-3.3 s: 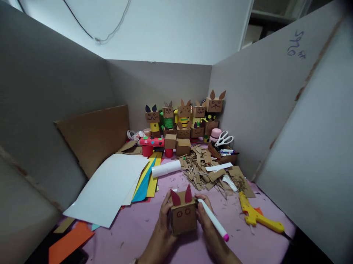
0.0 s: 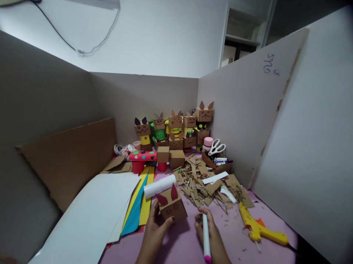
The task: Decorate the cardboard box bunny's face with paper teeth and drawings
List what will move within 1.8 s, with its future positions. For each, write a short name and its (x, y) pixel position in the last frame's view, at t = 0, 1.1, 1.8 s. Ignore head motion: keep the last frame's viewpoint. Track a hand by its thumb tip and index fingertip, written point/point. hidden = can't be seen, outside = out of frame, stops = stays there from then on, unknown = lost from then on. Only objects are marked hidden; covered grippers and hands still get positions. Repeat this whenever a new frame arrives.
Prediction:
cardboard box bunny head with pink ears: (172, 207) (174, 246) (171, 241)
left hand: (172, 214)/(160, 198) (166, 247)/(162, 227) (169, 242)/(161, 226)
right hand: (195, 221)/(198, 212) (209, 215)/(198, 207) (208, 213)/(199, 206)

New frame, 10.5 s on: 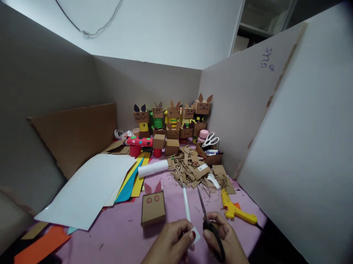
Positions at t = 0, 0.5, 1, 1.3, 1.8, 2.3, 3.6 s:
white paper strip: (195, 235) (183, 228) (182, 228) (187, 226) (189, 223) (188, 217) (200, 224)
black-handled scissors: (207, 224) (218, 223) (218, 229) (218, 233) (221, 237) (216, 236) (217, 237)
left hand: (198, 231)/(193, 246) (196, 247)/(196, 261) (203, 243)/(205, 256) (207, 251)/(208, 248) (208, 254)/(209, 253) (205, 251)/(202, 261) (203, 261)/outside
right hand: (202, 232)/(202, 222) (206, 229)/(210, 218) unknown

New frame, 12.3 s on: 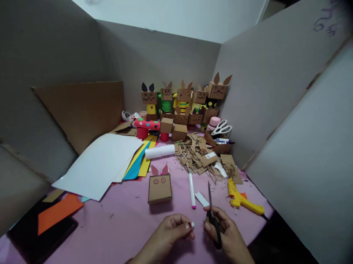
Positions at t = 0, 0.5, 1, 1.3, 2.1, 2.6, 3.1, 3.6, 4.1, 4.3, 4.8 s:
black-handled scissors: (212, 217) (210, 220) (211, 220) (212, 221) (197, 229) (195, 224) stops
small white paper tooth: (192, 224) (198, 234) (198, 233) (199, 234) (191, 230) (195, 236) (196, 237) (195, 236) (195, 236) (195, 237) (191, 237)
left hand: (196, 225)/(192, 232) (201, 234)/(198, 244) (201, 234)/(199, 243) (202, 238)/(201, 245) (195, 229)/(191, 241) (198, 237)/(194, 248) (201, 240)/(200, 247) (198, 234)/(199, 249) (195, 238)/(196, 254) (196, 235)/(198, 256) (192, 234)/(190, 247)
right hand: (203, 222)/(202, 212) (198, 231)/(200, 212) (199, 233)/(202, 213) (198, 236)/(203, 214) (205, 243)/(194, 221) (197, 240)/(192, 238) (195, 237)/(195, 238) (194, 234)/(194, 236) (194, 229)/(195, 238) (195, 229)/(195, 238) (200, 228)/(198, 233)

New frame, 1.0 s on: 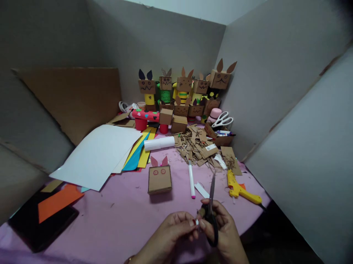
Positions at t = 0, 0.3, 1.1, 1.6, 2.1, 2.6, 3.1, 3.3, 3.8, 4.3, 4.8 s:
black-handled scissors: (210, 210) (211, 211) (195, 217) (194, 213) stops
small white paper tooth: (197, 222) (198, 223) (190, 219) (194, 225) (194, 225) (193, 225) (193, 225) (194, 225) (190, 225) (189, 223) hidden
left hand: (200, 223)/(198, 231) (201, 227)/(200, 232) (194, 218)/(190, 229) (197, 226)/(193, 236) (200, 228)/(198, 235) (197, 223)/(198, 237) (194, 227)/(195, 241) (195, 224)/(196, 243) (191, 223)/(189, 235) (190, 224)/(187, 232) (188, 216)/(183, 225)
right hand: (197, 222)/(201, 203) (197, 225)/(201, 204) (203, 230)/(193, 210) (196, 228)/(191, 227) (193, 226)/(194, 226) (193, 223)/(192, 224) (193, 219)/(193, 226) (193, 219)/(194, 226) (199, 217)/(197, 222) (191, 222)/(191, 231) (209, 207)/(206, 205)

